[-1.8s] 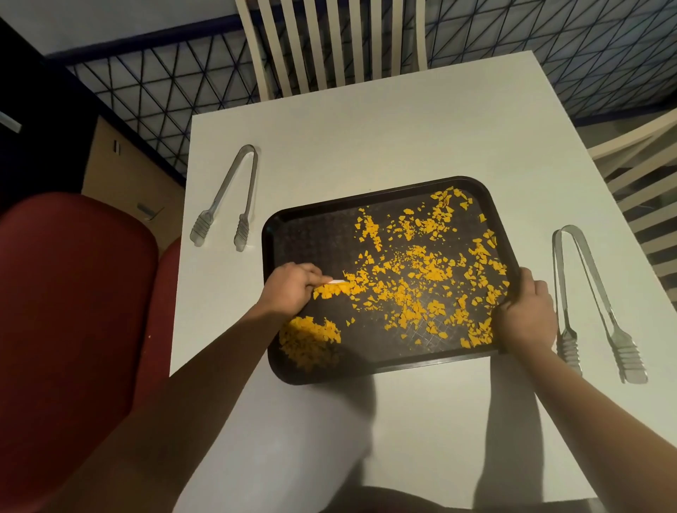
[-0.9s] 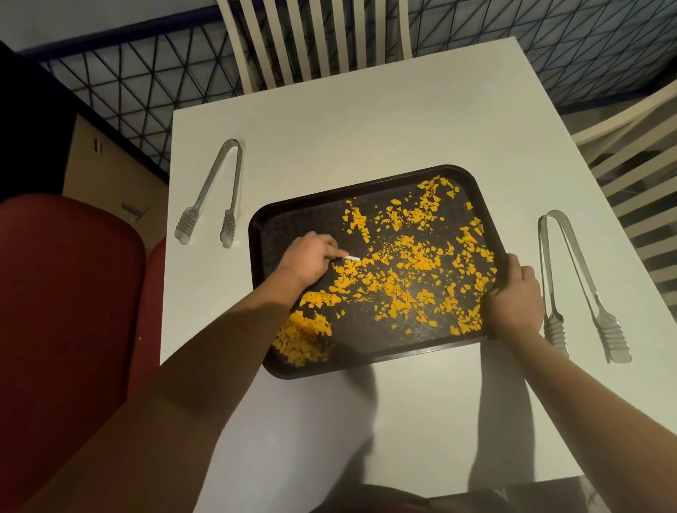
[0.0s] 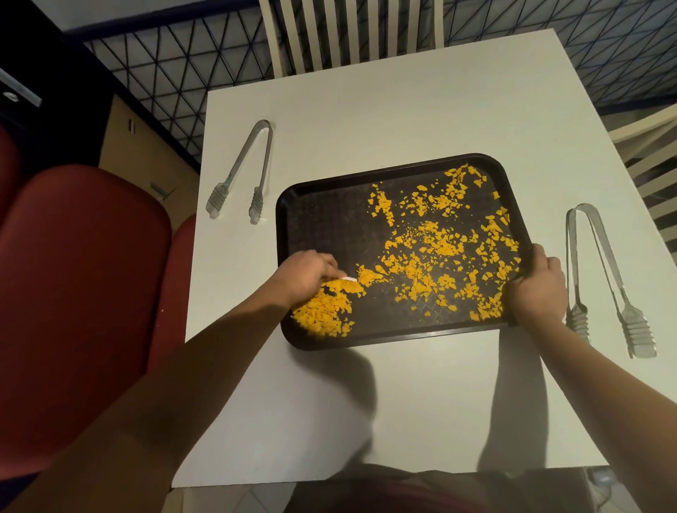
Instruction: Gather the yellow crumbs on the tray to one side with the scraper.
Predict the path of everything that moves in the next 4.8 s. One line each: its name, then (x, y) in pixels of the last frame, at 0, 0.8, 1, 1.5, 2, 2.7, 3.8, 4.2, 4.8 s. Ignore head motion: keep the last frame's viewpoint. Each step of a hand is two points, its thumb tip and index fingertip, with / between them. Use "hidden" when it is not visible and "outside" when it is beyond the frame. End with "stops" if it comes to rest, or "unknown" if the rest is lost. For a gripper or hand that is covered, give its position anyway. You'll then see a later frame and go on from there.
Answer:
small white scraper: (348, 279) (342, 254) (358, 255) (373, 252) (362, 263) (384, 276) (349, 286) (365, 272) (348, 262)
left hand: (325, 270)/(347, 267) (327, 253)/(335, 246) (341, 254)/(352, 250) (358, 242)/(371, 240) (349, 264)/(348, 263) (378, 297)/(373, 285) (357, 306)/(351, 297) (372, 294)/(368, 285) (356, 282)/(348, 272)
right hand: (524, 277)/(535, 248) (522, 276)/(535, 247) (522, 276)/(535, 246) (520, 274)/(534, 247) (520, 274)/(535, 246) (517, 275)/(530, 248) (528, 245)/(524, 236) stops

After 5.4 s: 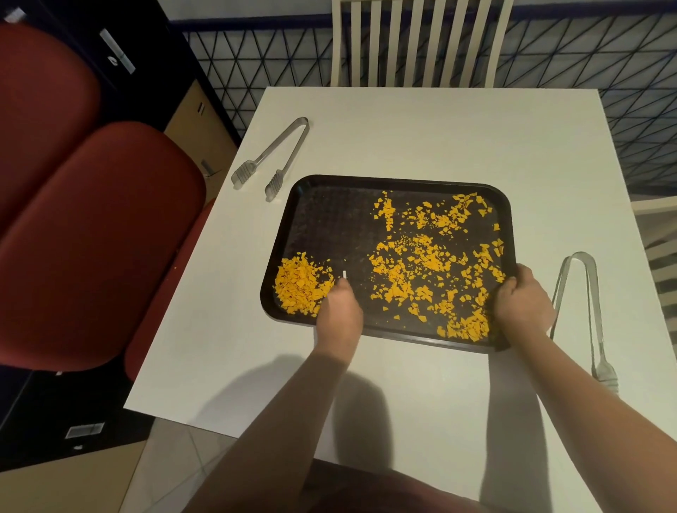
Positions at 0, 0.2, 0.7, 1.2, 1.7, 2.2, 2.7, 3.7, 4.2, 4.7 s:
small white scraper: (344, 275) (319, 273) (331, 273) (344, 258) (329, 258) (433, 274) (368, 270) (410, 257) (374, 256) (335, 258)
left hand: (344, 296)/(345, 290) (320, 294)/(321, 284) (331, 296)/(330, 284) (344, 282)/(340, 270) (333, 280)/(328, 270) (422, 295)/(423, 280) (373, 290)/(372, 281) (397, 280)/(398, 261) (370, 278)/(370, 269) (339, 281)/(335, 266)

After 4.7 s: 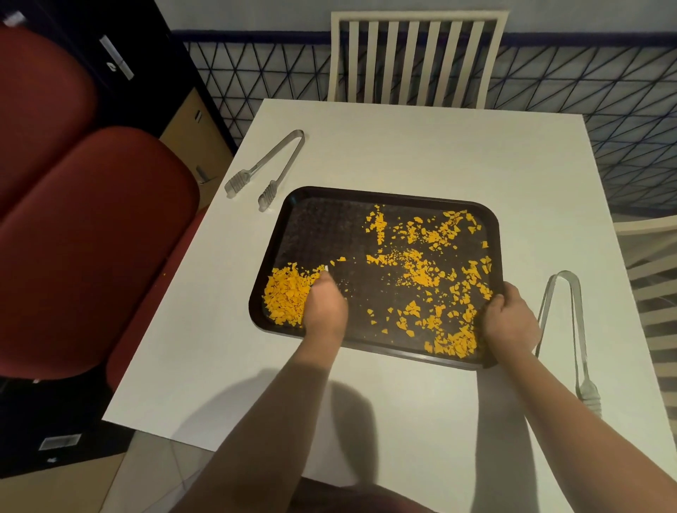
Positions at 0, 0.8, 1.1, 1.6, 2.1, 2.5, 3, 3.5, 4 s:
small white scraper: (326, 270) (334, 259) (382, 257) (332, 262) (322, 250) (358, 251) (382, 277) (399, 303) (428, 297)
left hand: (329, 293)/(326, 278) (336, 283)/(331, 265) (377, 276)/(375, 269) (342, 281)/(339, 272) (330, 271)/(322, 258) (360, 271)/(354, 258) (380, 291)/(376, 289) (389, 315)/(389, 310) (411, 312)/(414, 303)

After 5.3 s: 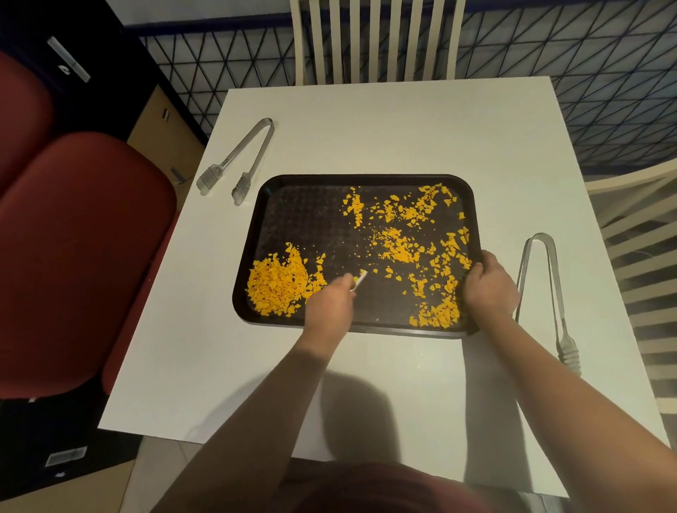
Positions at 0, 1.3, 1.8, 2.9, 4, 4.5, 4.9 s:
small white scraper: (359, 281) (393, 316) (404, 273) (354, 254) (397, 272) (348, 258) (340, 253)
left hand: (352, 286)/(349, 286) (379, 311)/(381, 311) (398, 283)/(394, 283) (358, 268)/(353, 270) (396, 284)/(390, 282) (353, 270)/(349, 273) (342, 264)/(339, 266)

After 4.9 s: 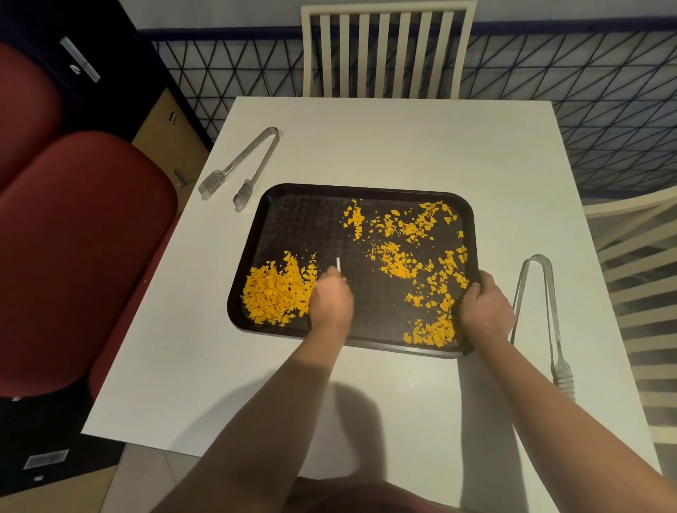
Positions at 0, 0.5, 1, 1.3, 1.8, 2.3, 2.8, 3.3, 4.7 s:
small white scraper: (338, 264) (327, 213) (345, 200) (376, 216) (343, 205) (377, 225) (409, 219) (404, 217) (386, 265)
yellow crumbs: (351, 275) (351, 275) (351, 275) (380, 271) (374, 273) (372, 271) (376, 273) (378, 269) (360, 277)
left hand: (340, 276)/(337, 277) (311, 217)/(317, 212) (334, 200)/(338, 197) (360, 215)/(367, 212) (332, 212)/(337, 205) (359, 224)/(370, 220) (393, 214)/(405, 212) (387, 212)/(397, 203) (385, 280)/(384, 277)
right hand: (479, 282)/(476, 275) (485, 262)/(482, 254) (479, 255)/(475, 243) stops

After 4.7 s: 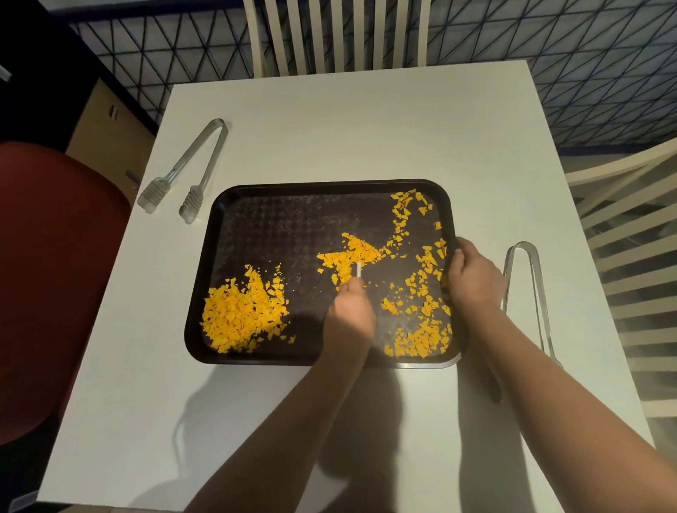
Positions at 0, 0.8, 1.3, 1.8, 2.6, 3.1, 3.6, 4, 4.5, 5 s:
small white scraper: (359, 270) (391, 240) (332, 245) (346, 227) (339, 249) (362, 237) (337, 198) (326, 229) (345, 227) (352, 254)
yellow crumbs: (333, 283) (329, 286) (319, 288) (313, 290) (323, 285) stops
left hand: (359, 288)/(358, 283) (391, 260)/(389, 254) (338, 268)/(336, 255) (339, 243)/(338, 228) (320, 240)/(332, 240) (340, 228)/(353, 228) (319, 193)/(327, 191) (306, 223)/(316, 221) (325, 214)/(342, 212) (337, 240)/(349, 242)

